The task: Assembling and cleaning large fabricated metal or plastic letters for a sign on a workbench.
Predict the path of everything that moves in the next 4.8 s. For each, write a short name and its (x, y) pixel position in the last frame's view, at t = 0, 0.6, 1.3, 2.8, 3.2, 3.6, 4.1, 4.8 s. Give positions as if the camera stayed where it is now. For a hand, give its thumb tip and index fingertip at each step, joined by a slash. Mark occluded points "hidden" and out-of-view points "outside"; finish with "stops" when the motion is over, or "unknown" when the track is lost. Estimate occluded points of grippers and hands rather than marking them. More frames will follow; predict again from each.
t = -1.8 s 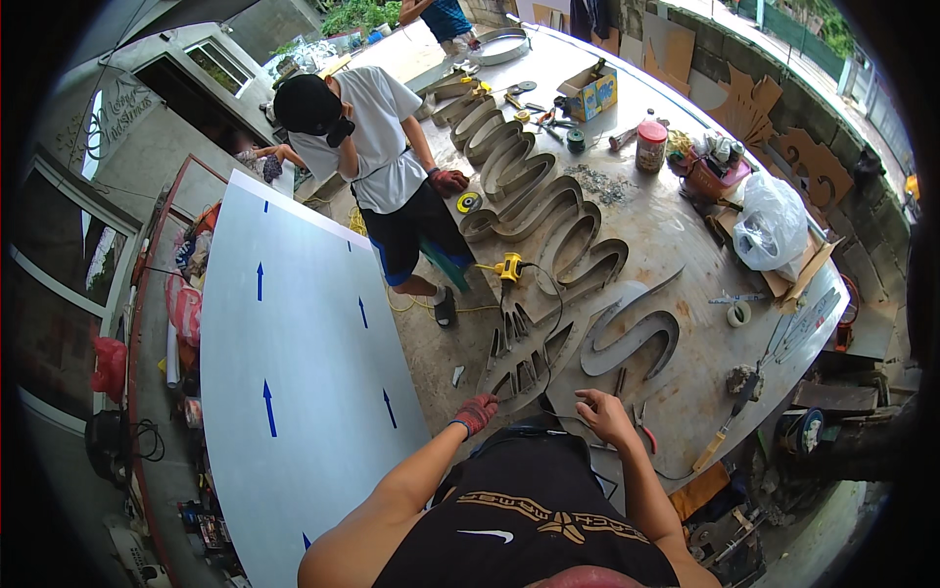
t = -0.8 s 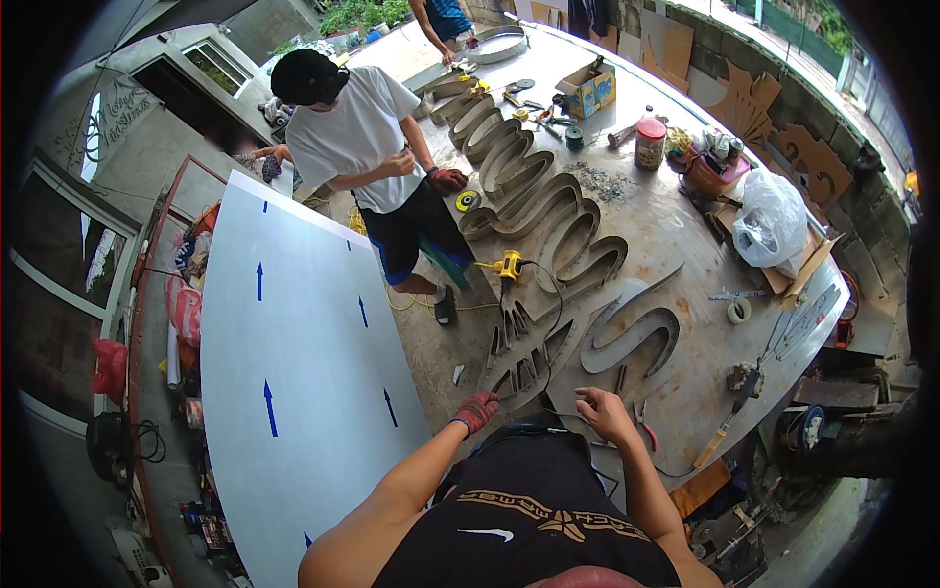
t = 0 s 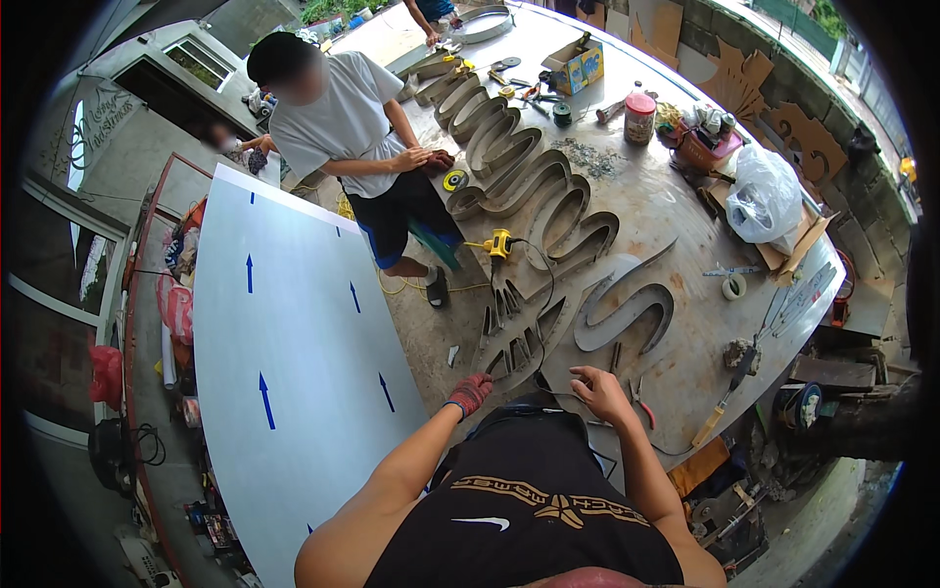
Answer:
left hand: (489, 386)/(489, 379) (488, 384)/(489, 377) (531, 165)/(518, 139) (474, 380)/(474, 373) (478, 370)/(477, 363) (484, 378)/(484, 370) (482, 381)/(482, 373) (509, 275)/(498, 248)

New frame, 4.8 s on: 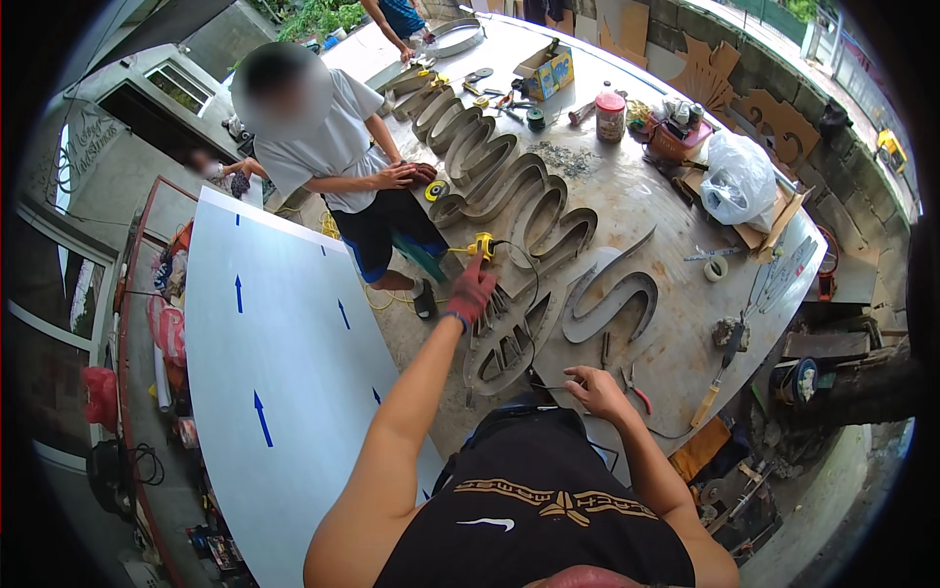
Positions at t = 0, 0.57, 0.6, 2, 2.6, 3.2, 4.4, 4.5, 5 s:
left hand: (493, 275)/(480, 251) (511, 132)/(507, 113) (503, 129)/(500, 111) (501, 135)/(488, 123) (514, 191)/(509, 186) (512, 128)/(495, 114) (480, 202)/(474, 178) (502, 184)/(491, 171) (508, 121)/(493, 109)
right hand: (568, 386)/(569, 373) (593, 383)/(596, 371) (593, 381)/(596, 369) (586, 364)/(587, 352) (583, 365)/(584, 353) (581, 376)/(582, 362) (571, 372)/(572, 358) (575, 375)/(578, 362) (585, 369)/(587, 357)

